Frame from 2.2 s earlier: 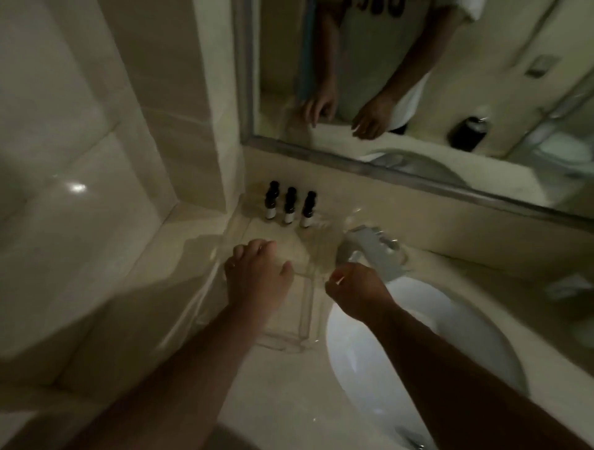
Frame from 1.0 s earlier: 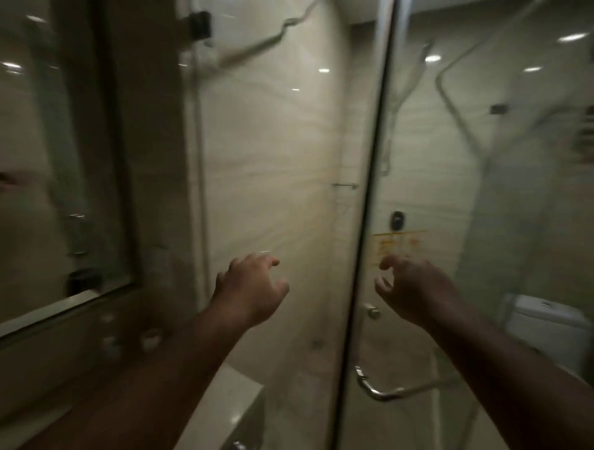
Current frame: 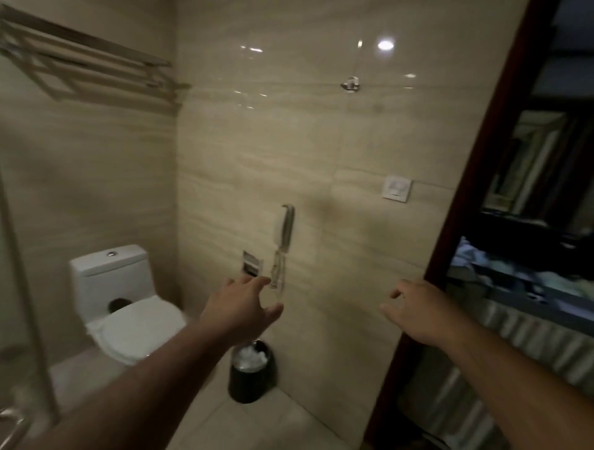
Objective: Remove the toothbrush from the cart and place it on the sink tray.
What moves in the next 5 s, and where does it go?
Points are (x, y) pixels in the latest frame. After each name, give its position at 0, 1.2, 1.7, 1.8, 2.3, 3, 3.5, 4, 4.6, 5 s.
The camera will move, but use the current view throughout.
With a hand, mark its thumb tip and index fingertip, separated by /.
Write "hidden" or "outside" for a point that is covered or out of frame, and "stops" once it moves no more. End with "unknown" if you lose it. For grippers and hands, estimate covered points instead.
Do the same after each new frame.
white wrapped toothbrush packet: hidden hidden hidden hidden hidden (497, 245) (486, 250) (489, 251) (486, 227) (484, 232)
left hand: (284, 301)/(271, 272) (522, 274)/(509, 257) (523, 254)/(513, 241) (524, 251)/(510, 243) (508, 252)/(502, 242) (499, 253)/(490, 248) (492, 259)/(480, 261) (480, 253)/(479, 257) (485, 236)/(489, 238) (484, 241)/(485, 239)
right hand: (378, 303)/(389, 297) outside (584, 279)/(591, 270) (577, 273)/(582, 267) (551, 273)/(555, 270) (523, 263)/(521, 263) (522, 269)/(521, 267) (514, 268)/(513, 267) (476, 257)/(482, 262) (491, 258)/(491, 259)

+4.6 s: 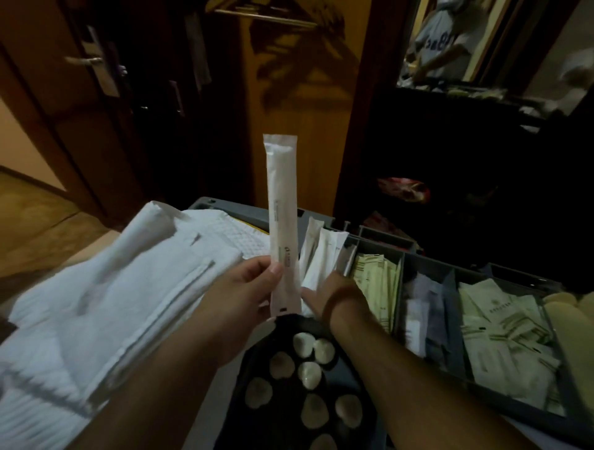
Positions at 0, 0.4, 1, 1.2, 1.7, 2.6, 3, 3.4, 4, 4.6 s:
white wrapped toothbrush packet: (283, 225) (273, 250) (254, 261) (169, 333) hidden hidden hidden hidden hidden hidden
white wrapped toothbrush packet: (320, 262) (336, 254) (382, 279) (315, 300) outside hidden hidden hidden hidden hidden
left hand: (278, 264)/(294, 267) (273, 284)/(283, 271) (258, 297)/(265, 280) (182, 380)/(197, 348) unknown
right hand: (299, 285)/(327, 281) (335, 288)/(338, 286) (366, 313)/(354, 300) (295, 355)/(289, 334) outside unknown

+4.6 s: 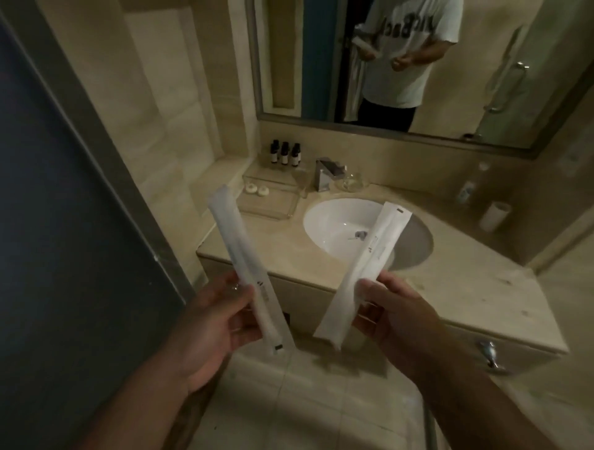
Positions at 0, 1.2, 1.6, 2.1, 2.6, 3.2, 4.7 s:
white wrapped toothbrush packet: (251, 271) (247, 171) (264, 183) (270, 185) (267, 194) stops
white wrapped toothbrush packet: (364, 274) (299, 164) (306, 168) (309, 172) (303, 175) (262, 187) (273, 181)
left hand: (250, 294)/(259, 274) (258, 186)/(260, 189) (274, 194)/(273, 199) (270, 196)/(272, 200) (271, 201)/(265, 211) (245, 196)/(243, 206) (289, 154)/(289, 147)
right hand: (358, 287)/(351, 275) (304, 179)/(304, 178) (307, 179)/(307, 178) (309, 180)/(309, 180) (305, 185)/(304, 182) (272, 188)/(267, 189) (330, 159)/(337, 155)

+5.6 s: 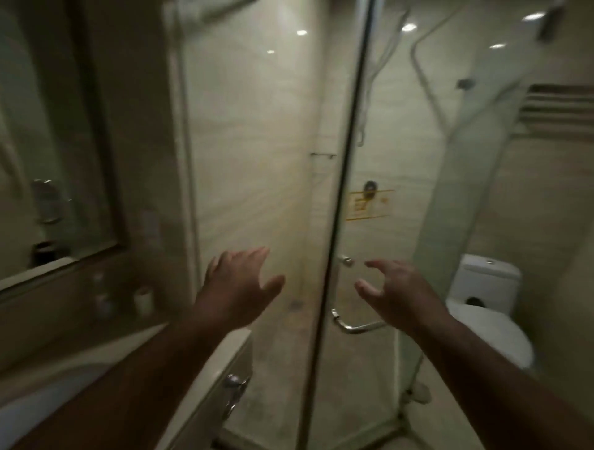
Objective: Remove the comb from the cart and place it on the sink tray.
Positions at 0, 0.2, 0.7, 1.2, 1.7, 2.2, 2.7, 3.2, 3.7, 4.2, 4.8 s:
left hand: (289, 272)/(269, 242) (411, 272)/(389, 239) outside outside outside unknown
right hand: (354, 282)/(363, 262) (468, 283)/(476, 263) outside outside unknown

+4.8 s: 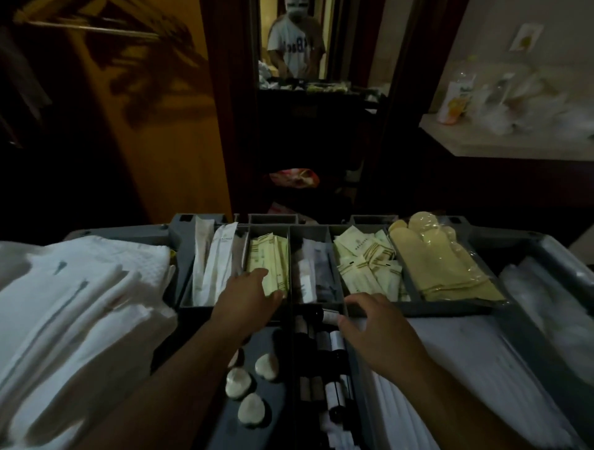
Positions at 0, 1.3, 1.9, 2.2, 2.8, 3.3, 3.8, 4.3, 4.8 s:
pale yellow striped comb packet: (268, 264) (216, 261) (193, 274) (188, 271) (192, 274) (146, 307) outside hidden hidden
pale yellow striped comb packet: hidden (277, 252) (276, 257) (281, 255) (264, 253) (240, 268) outside hidden hidden
left hand: (282, 292)/(264, 269) (211, 275)/(222, 276) (205, 280)/(208, 264) (196, 278)/(203, 266) (197, 282)/(201, 269) (155, 317)/(162, 301) outside unknown
right hand: (337, 313)/(342, 297) (273, 279)/(274, 282) (281, 279)/(281, 282) (283, 278)/(284, 277) (265, 263)/(265, 254) (245, 281)/(239, 269) outside unknown

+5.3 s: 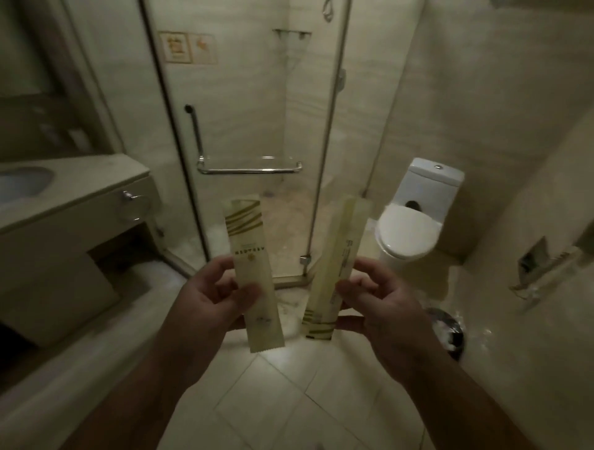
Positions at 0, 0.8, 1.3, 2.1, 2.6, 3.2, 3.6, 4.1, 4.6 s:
pale yellow striped comb packet: (253, 274) (22, 178) outside outside outside outside outside outside outside
pale yellow striped comb packet: (335, 269) (103, 176) (10, 115) outside outside outside outside outside outside
left hand: (264, 288)/(255, 263) (34, 202)/(22, 195) outside outside outside outside outside outside outside
right hand: (344, 284)/(337, 260) (114, 180)/(97, 168) (23, 123)/(11, 111) outside outside outside outside outside outside

